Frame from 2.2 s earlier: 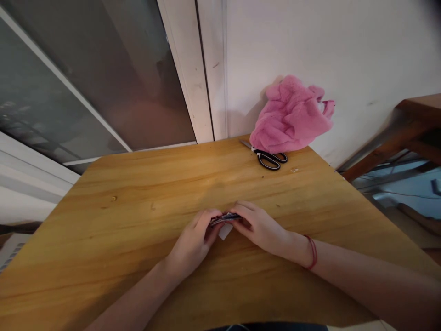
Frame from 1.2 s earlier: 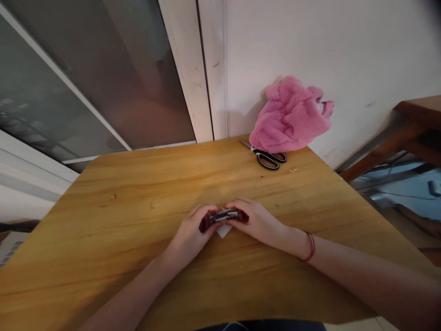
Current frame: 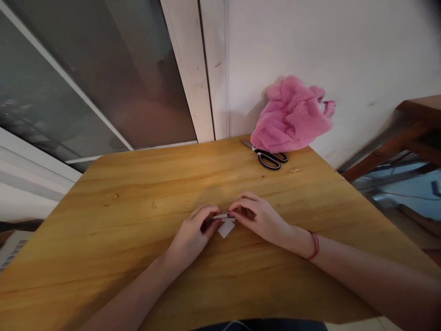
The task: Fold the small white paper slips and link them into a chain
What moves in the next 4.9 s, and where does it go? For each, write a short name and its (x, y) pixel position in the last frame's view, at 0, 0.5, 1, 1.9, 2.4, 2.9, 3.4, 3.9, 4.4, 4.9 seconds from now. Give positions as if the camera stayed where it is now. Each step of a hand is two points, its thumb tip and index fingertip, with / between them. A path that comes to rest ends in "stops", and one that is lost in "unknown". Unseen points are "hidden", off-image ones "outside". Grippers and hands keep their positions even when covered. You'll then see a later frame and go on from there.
left hand: (218, 220)/(220, 214) (215, 223)/(228, 210) (216, 224)/(226, 214) (216, 224)/(222, 219) (218, 227)/(229, 215) (217, 227)/(227, 218) (221, 227)/(228, 222) (213, 223)/(220, 220) (218, 224)/(218, 225) (218, 224)/(217, 226)
right hand: (234, 213)/(231, 213) (239, 209)/(239, 209) (239, 210)/(241, 210) (239, 214)/(236, 216) (237, 216)/(233, 214) (240, 216)/(233, 215) (231, 225)/(227, 213) (233, 221)/(232, 219) stops

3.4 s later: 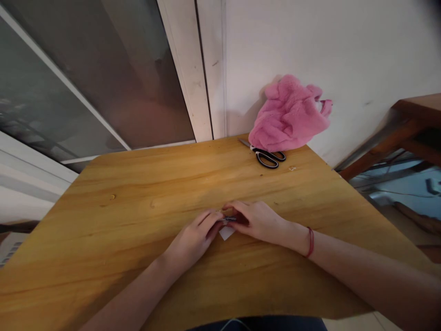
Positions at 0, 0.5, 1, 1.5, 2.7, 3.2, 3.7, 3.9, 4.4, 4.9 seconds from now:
stack of small paper slips: (229, 219) (228, 218) (227, 217) (228, 218) (226, 216) (226, 215) (232, 201) (232, 208) (226, 217) (224, 218)
left hand: (219, 225)/(226, 220) (211, 222)/(218, 219) (216, 223)/(216, 223) (216, 223)/(215, 225) (218, 222)/(220, 216) (219, 221)/(219, 210) (228, 232)/(226, 227) (225, 227)/(222, 228) (218, 220)/(218, 211) (221, 223)/(222, 220)
right hand: (230, 223)/(225, 211) (231, 219)/(230, 217) (231, 220)/(229, 215) (232, 220)/(229, 215) (231, 220)/(229, 212) (230, 219)/(230, 214) (237, 205)/(235, 201) (235, 211)/(232, 206) (238, 220)/(228, 216) (231, 220)/(227, 215)

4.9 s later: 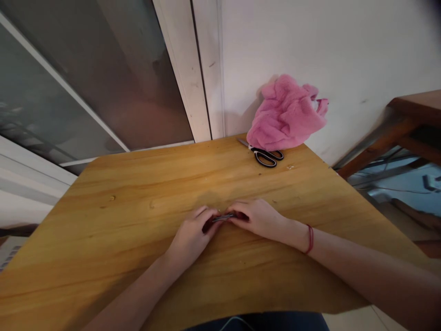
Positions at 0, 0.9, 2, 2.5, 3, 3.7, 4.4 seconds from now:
left hand: (220, 222)/(221, 219) (223, 222)/(226, 210) (224, 217)/(228, 222) (220, 216)/(222, 216) (216, 210)/(226, 217) (216, 212)/(217, 210) (222, 214)/(226, 216)
right hand: (230, 219)/(226, 215) (226, 222)/(226, 220) (224, 239)/(227, 217) (226, 232)/(237, 220) (225, 231)/(233, 215) (229, 228)/(236, 214) (223, 232)/(224, 213)

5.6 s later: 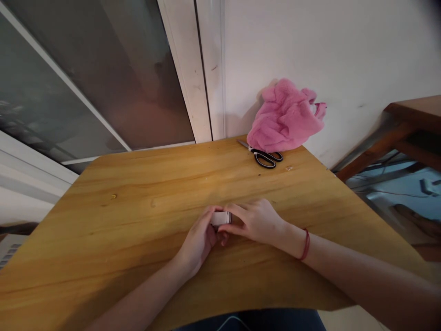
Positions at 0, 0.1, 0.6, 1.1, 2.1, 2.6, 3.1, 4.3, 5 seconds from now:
left hand: (218, 209)/(223, 211) (222, 212)/(224, 211) (222, 215)/(226, 214) (220, 214)/(225, 212) (216, 210)/(225, 213) (217, 211)/(227, 213) (218, 214)/(223, 211) (219, 215)/(224, 214) (221, 216)/(229, 219)
right hand: (222, 227)/(224, 210) (220, 232)/(218, 209) (222, 231)/(222, 212) (225, 229)/(227, 212) (223, 227)/(222, 216) (227, 222)/(228, 221) (228, 221)/(223, 208) (222, 227)/(221, 213) (223, 227)/(223, 214)

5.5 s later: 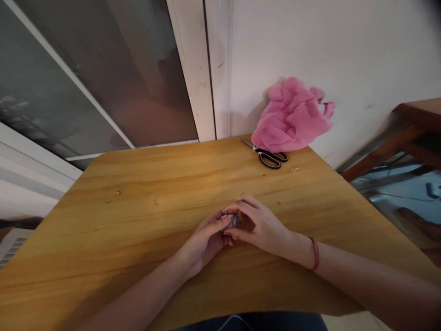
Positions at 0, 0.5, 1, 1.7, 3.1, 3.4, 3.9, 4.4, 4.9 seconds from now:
stack of small paper slips: (230, 222) (223, 218) (222, 217) (224, 216) (222, 217) (224, 220) (223, 219) stops
left hand: (231, 217)/(236, 216) (223, 213)/(228, 211) (219, 211)/(225, 210) (221, 214)/(225, 209) (219, 210)/(227, 208) (219, 208)/(228, 209) (220, 211)/(226, 210) (221, 213)/(225, 210) (220, 212)/(224, 207)
right hand: (227, 231)/(225, 214) (230, 226)/(227, 210) (233, 217)/(230, 207) (240, 204)/(239, 199) (237, 215)/(231, 203) (232, 221)/(226, 205) (235, 221)/(226, 207) (235, 218)/(230, 209) (240, 210)/(236, 200)

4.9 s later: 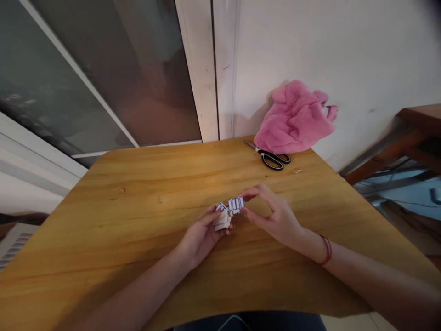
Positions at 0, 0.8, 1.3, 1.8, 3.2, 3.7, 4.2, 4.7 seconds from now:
stack of small paper slips: (225, 215) (233, 228) (234, 227) (228, 221) (213, 209) (214, 212) (228, 218) (230, 219)
blue-striped paper slip: hidden hidden hidden hidden (235, 218) (236, 205) (232, 214) hidden
left hand: (224, 211)/(227, 206) (239, 235)/(241, 216) (241, 230)/(237, 215) (223, 220)/(231, 210) (214, 205)/(220, 203) (215, 213)/(219, 210) (225, 221)/(234, 209) (229, 214)/(233, 208)
right hand: (244, 209)/(241, 199) (236, 216)/(235, 212) (240, 212)/(238, 214) (240, 222)/(232, 213) (241, 217)/(241, 215) (245, 206)/(243, 206) (244, 218)/(232, 222) (232, 236)/(225, 207)

